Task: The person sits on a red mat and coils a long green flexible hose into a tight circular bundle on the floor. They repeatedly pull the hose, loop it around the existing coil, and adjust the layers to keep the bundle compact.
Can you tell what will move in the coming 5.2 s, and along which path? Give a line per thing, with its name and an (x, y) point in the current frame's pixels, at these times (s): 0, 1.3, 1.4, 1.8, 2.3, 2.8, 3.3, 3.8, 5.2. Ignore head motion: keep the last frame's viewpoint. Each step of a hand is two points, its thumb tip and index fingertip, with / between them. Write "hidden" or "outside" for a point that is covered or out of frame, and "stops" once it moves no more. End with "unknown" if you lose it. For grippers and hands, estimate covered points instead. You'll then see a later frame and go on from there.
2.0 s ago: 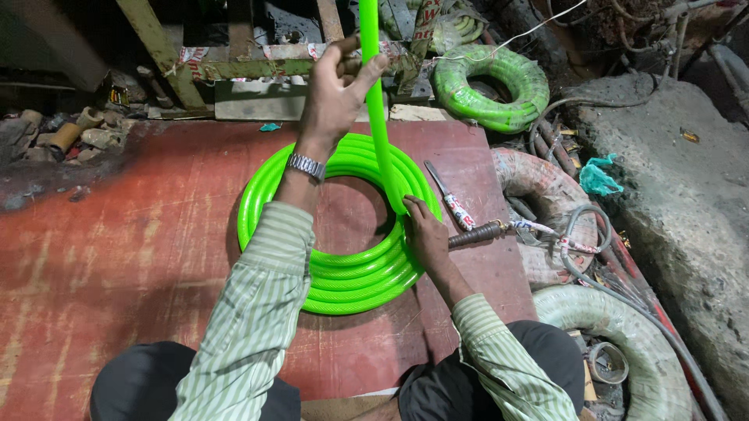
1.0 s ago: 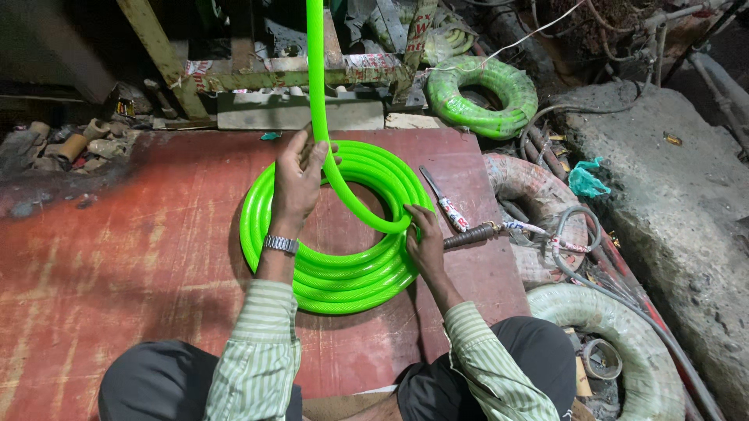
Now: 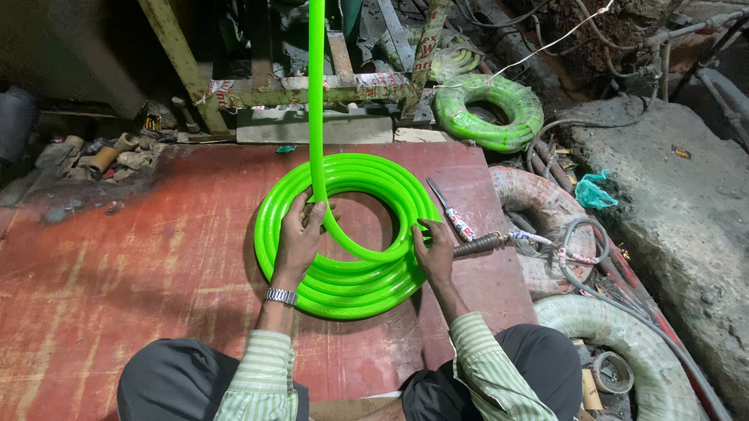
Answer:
long bright green hose: (352, 175) (348, 179) (348, 179) (345, 179) (340, 176) (335, 175) (332, 174) (330, 176) (324, 173)
left hand: (325, 202)/(321, 184) (313, 247)/(311, 235) (310, 247)/(307, 236) (305, 252)/(284, 238) (276, 217)/(256, 200) (281, 215)/(264, 195) (284, 217)/(267, 192) (292, 220)/(296, 192) (294, 222)/(286, 199)
right hand: (413, 225)/(418, 217) (401, 240)/(415, 224) (400, 240)/(415, 223) (368, 272)/(368, 264) (362, 282)/(357, 277) (351, 286)/(339, 274) (348, 285)/(335, 275) (326, 247)/(336, 253) (386, 50)/(393, 35)

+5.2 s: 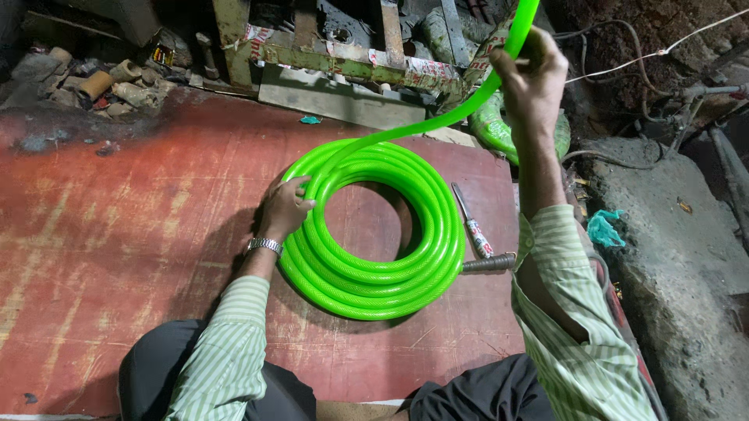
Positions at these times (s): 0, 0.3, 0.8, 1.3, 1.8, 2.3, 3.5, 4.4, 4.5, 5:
long bright green hose: (370, 164) (371, 164) (374, 164) (377, 164) (378, 164) (377, 164) (384, 164) (381, 168) (382, 168) (401, 172)
left hand: (314, 204)/(310, 178) (311, 202)/(316, 186) (314, 203)/(319, 187) (314, 201)/(318, 186) (315, 201)/(317, 185) (312, 199)/(316, 181) (354, 185)/(342, 166) (313, 217)/(308, 194) (315, 220)/(309, 198) (422, 154)/(404, 137)
right hand: (493, 51)/(505, 35) (479, 79)/(496, 56) (460, 112)/(483, 89) (458, 133)/(471, 113) (465, 156)/(475, 135) (462, 176)/(471, 161) (455, 221)/(467, 211) (442, 246)/(460, 234) (441, 246)/(458, 235) (447, 254)/(447, 236)

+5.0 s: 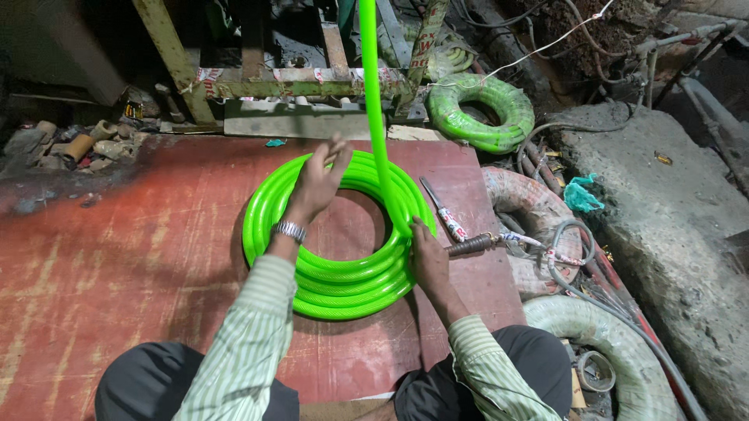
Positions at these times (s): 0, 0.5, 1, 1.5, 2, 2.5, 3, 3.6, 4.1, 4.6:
left hand: (353, 150)/(342, 138) (336, 143)/(332, 140) (337, 175)/(337, 164) (341, 201)/(338, 186) (331, 224)/(328, 209) (315, 239)/(313, 224) (311, 241)/(313, 227) (308, 248)/(312, 238) (304, 246)/(310, 242) (304, 263)/(291, 254)
right hand: (414, 243)/(409, 225) (420, 244)/(407, 221) (409, 223)/(424, 226) (422, 214)/(432, 207) (415, 231)/(424, 219) (410, 234)/(422, 219) (419, 226)/(427, 214) (418, 228)/(425, 217) (416, 231)/(424, 220) (407, 239)/(419, 224)

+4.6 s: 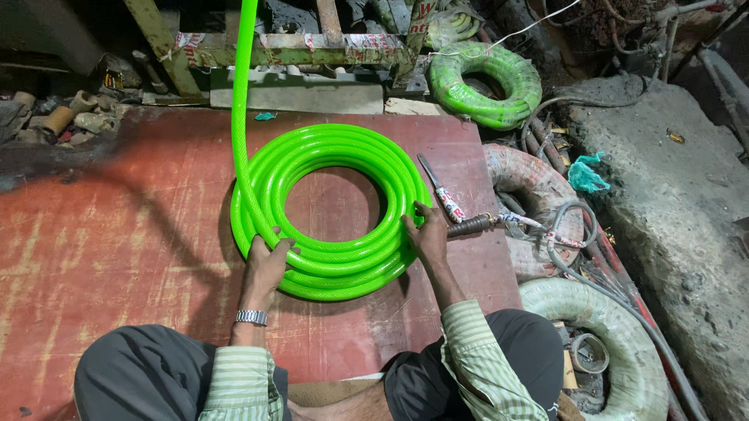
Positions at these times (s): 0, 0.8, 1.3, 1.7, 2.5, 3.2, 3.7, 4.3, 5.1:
long bright green hose: (335, 149) (331, 148) (323, 146) (320, 147) (304, 148) (304, 147) (309, 147) (319, 147) (328, 147)
left hand: (294, 242)/(282, 232) (251, 217)/(230, 203) (252, 203)/(236, 187) (260, 200)/(252, 183) (262, 201)/(267, 173) (267, 204)/(256, 177) (264, 199)/(253, 172) (259, 198)/(262, 175) (261, 200)/(266, 178)
right hand: (403, 218)/(415, 203) (370, 248)/(374, 237) (351, 272)/(354, 264) (347, 271)/(352, 262) (331, 110)/(313, 125) outside (399, 54)/(409, 43) (402, 98)/(410, 81) (417, 133)/(422, 115)

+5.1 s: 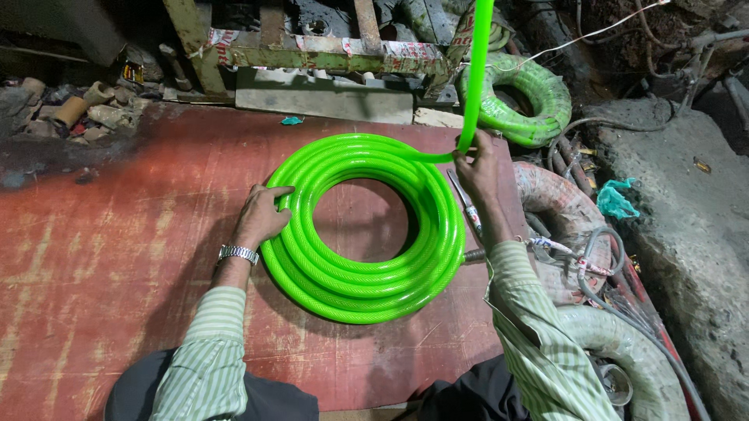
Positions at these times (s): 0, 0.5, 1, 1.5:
right hand: (457, 152)/(464, 133) (450, 169)/(455, 155) (449, 184)/(455, 170) (463, 178)/(472, 162)

